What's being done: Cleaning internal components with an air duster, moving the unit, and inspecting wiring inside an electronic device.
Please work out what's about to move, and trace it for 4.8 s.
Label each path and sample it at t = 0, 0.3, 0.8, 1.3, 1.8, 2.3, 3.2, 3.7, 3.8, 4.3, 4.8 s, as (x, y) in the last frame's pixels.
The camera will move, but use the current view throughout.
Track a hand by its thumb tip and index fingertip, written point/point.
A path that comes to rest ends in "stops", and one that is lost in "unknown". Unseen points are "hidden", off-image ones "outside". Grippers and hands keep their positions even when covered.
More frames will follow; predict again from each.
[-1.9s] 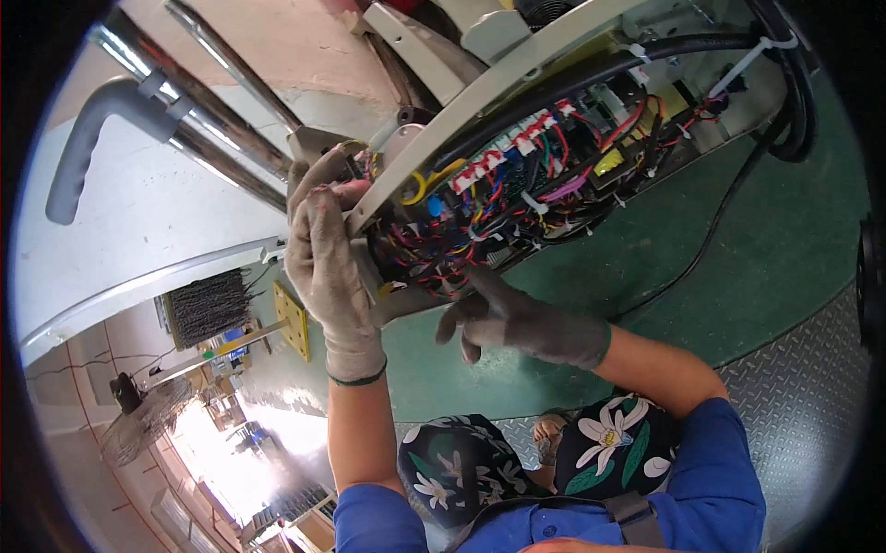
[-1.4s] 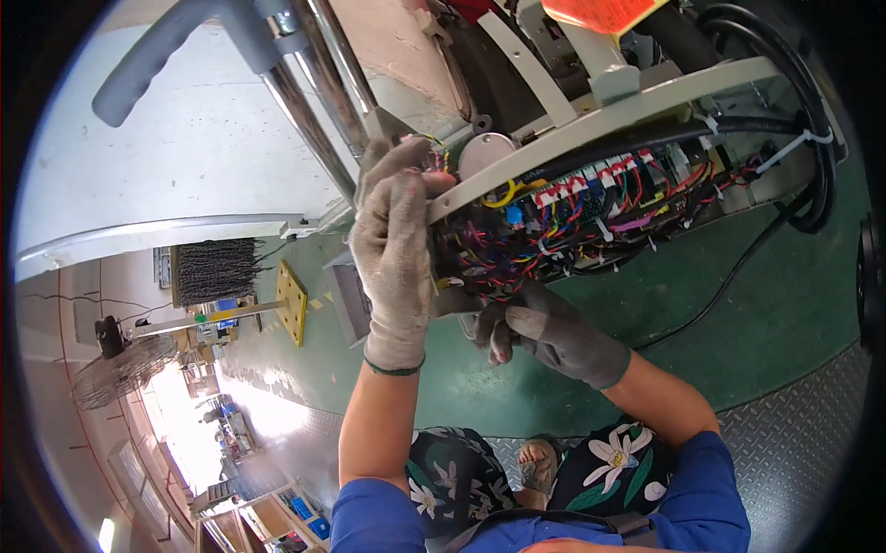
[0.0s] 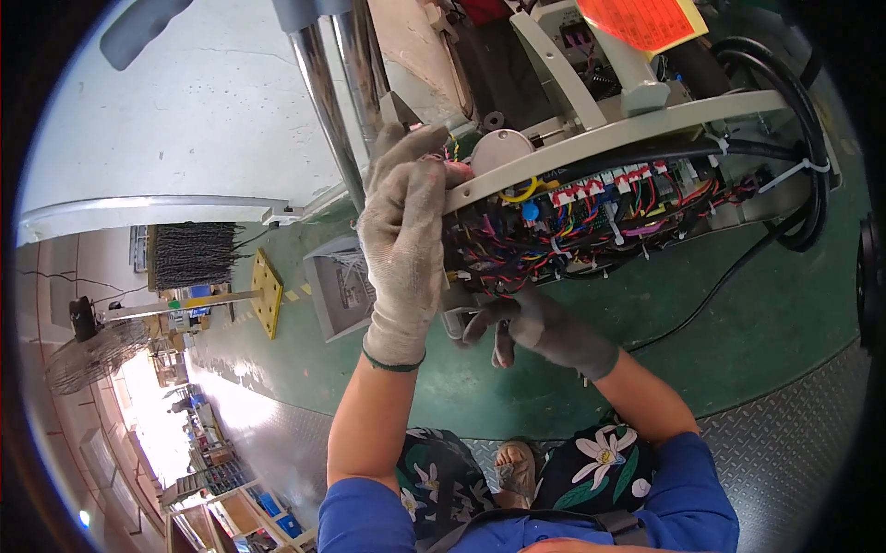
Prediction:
left hand: (425, 168)/(457, 166) (423, 167)/(459, 170) (424, 172)/(456, 178) (405, 173)/(443, 175) (419, 167)/(457, 172) (419, 175)/(450, 179) (392, 164)/(413, 137) (417, 206)/(451, 218) (418, 253)/(458, 253) (519, 320)/(477, 299) (425, 287)/(464, 292)
right hand: (501, 325)/(467, 283) (497, 310)/(464, 269) (501, 318)/(461, 287) (479, 297)/(453, 295) (545, 305)/(543, 254) (530, 304)/(517, 252) (503, 288)/(496, 281) (506, 315)/(497, 304) (516, 336)/(499, 305) (552, 332)/(518, 321) (546, 320)/(509, 310)

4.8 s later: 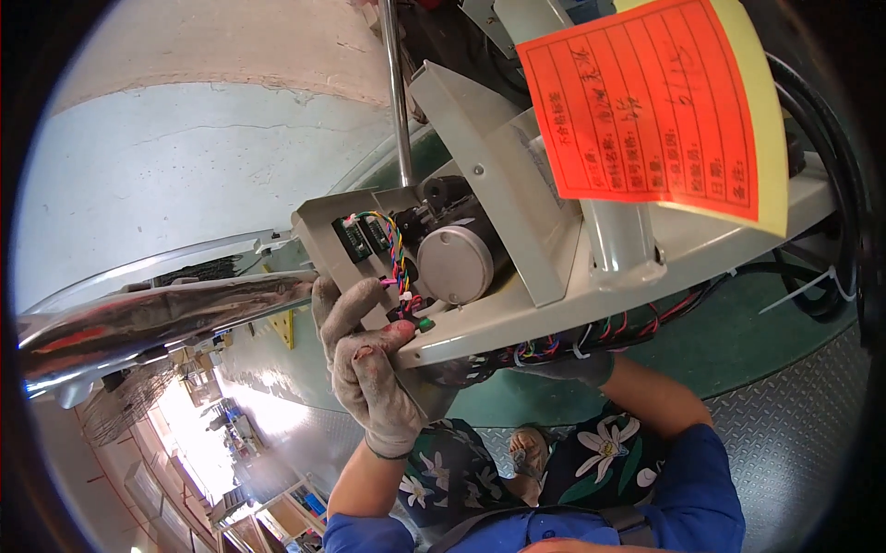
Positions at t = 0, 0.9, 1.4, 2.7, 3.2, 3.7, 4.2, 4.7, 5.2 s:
left hand: (356, 359)/(411, 339) (348, 283)/(395, 273) (341, 240)/(389, 232) (371, 216)/(399, 231) (353, 225)/(392, 231) (357, 224)/(376, 200) (392, 204)/(392, 190) (498, 296)/(456, 231) (512, 300)/(492, 239)
right hand: (521, 333)/(486, 322) (486, 336)/(477, 305) (495, 318)/(486, 301) (439, 398)/(436, 377) (423, 405)/(430, 378) (434, 417)/(438, 385) (463, 359)/(472, 318) (609, 335)/(577, 291) (500, 281)/(518, 276)

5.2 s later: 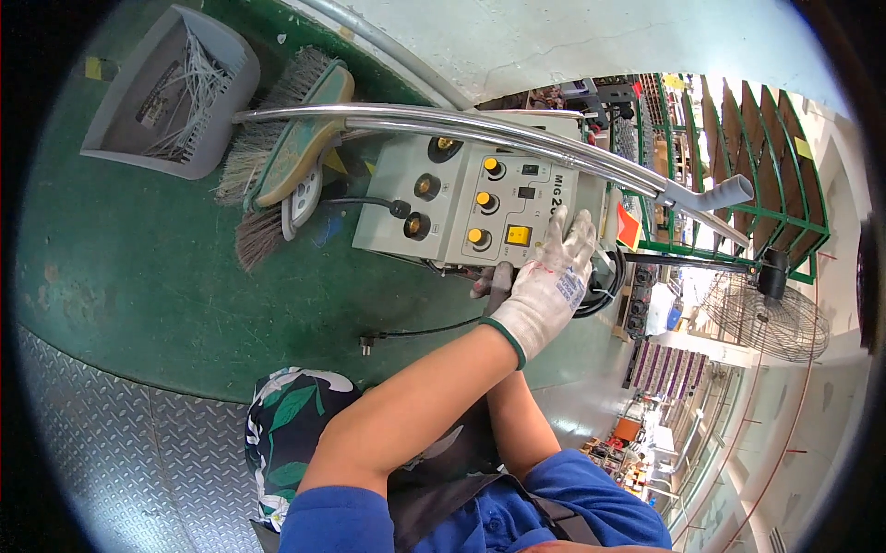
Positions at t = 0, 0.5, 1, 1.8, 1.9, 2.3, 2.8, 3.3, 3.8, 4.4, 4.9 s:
left hand: (545, 273)/(577, 252) (545, 267)/(575, 242) (542, 264)/(574, 236) (548, 260)/(568, 227) (546, 261)/(569, 228) (558, 264)/(577, 237) (565, 264)/(584, 231) (535, 269)/(567, 239) (557, 227)/(559, 183) (581, 242)/(571, 185) (583, 253)/(565, 193)
right hand: (498, 255)/(491, 258) (495, 255)/(488, 260) (491, 257)/(485, 263) (488, 261)/(479, 274) (488, 260)/(476, 277) (492, 256)/(471, 280) (496, 258)/(476, 281) (438, 318)/(440, 306) (411, 447)/(399, 431) (454, 465)/(436, 458) (463, 441)/(448, 429)

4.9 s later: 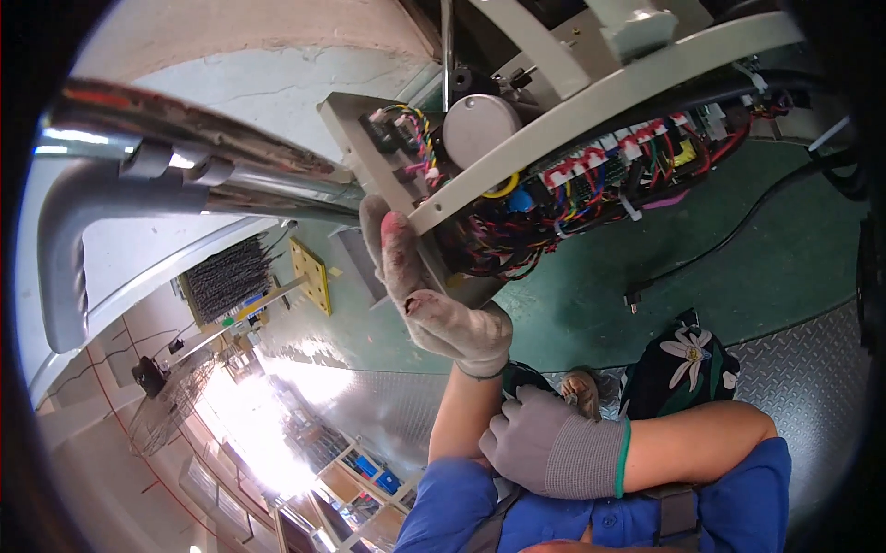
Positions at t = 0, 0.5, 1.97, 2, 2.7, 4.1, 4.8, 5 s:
left hand: (410, 313)/(388, 212) (422, 300)/(380, 200) (420, 307)/(393, 207) (421, 307)/(394, 207) (429, 306)/(408, 224) (422, 293)/(407, 211) (415, 304)/(395, 210) (414, 300)/(401, 210)

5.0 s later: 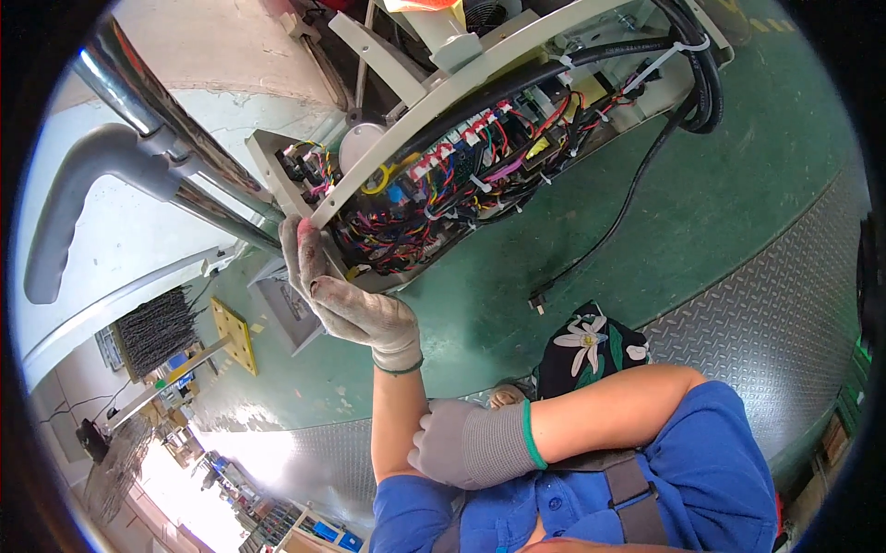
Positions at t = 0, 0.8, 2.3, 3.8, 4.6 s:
left hand: (312, 292)/(301, 228) (336, 272)/(302, 223) (314, 275)/(309, 220) (296, 280)/(308, 219) (313, 270)/(331, 218)

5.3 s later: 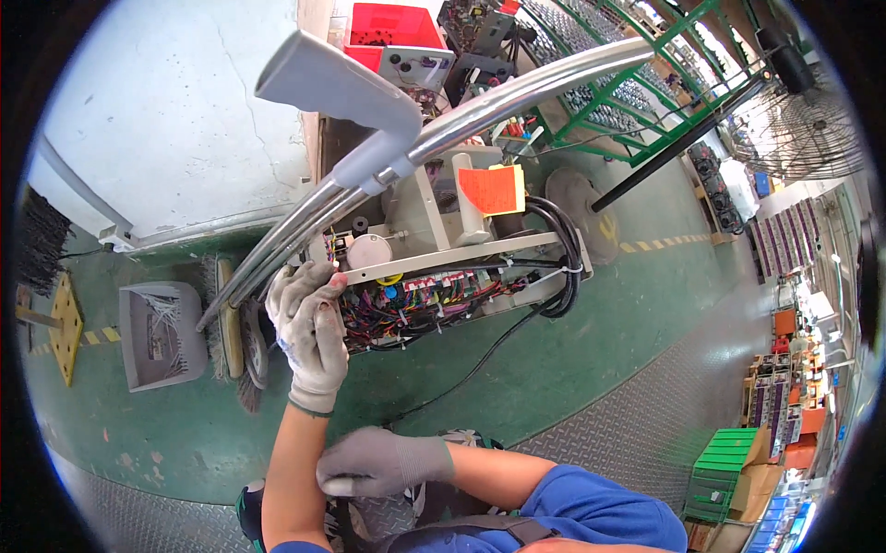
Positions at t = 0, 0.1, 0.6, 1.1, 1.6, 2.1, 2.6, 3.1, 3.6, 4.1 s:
right hand: (332, 489)/(334, 482) (333, 491)/(335, 486) (334, 520)/(346, 520) (331, 517)/(343, 516) (334, 518)/(351, 518) stops

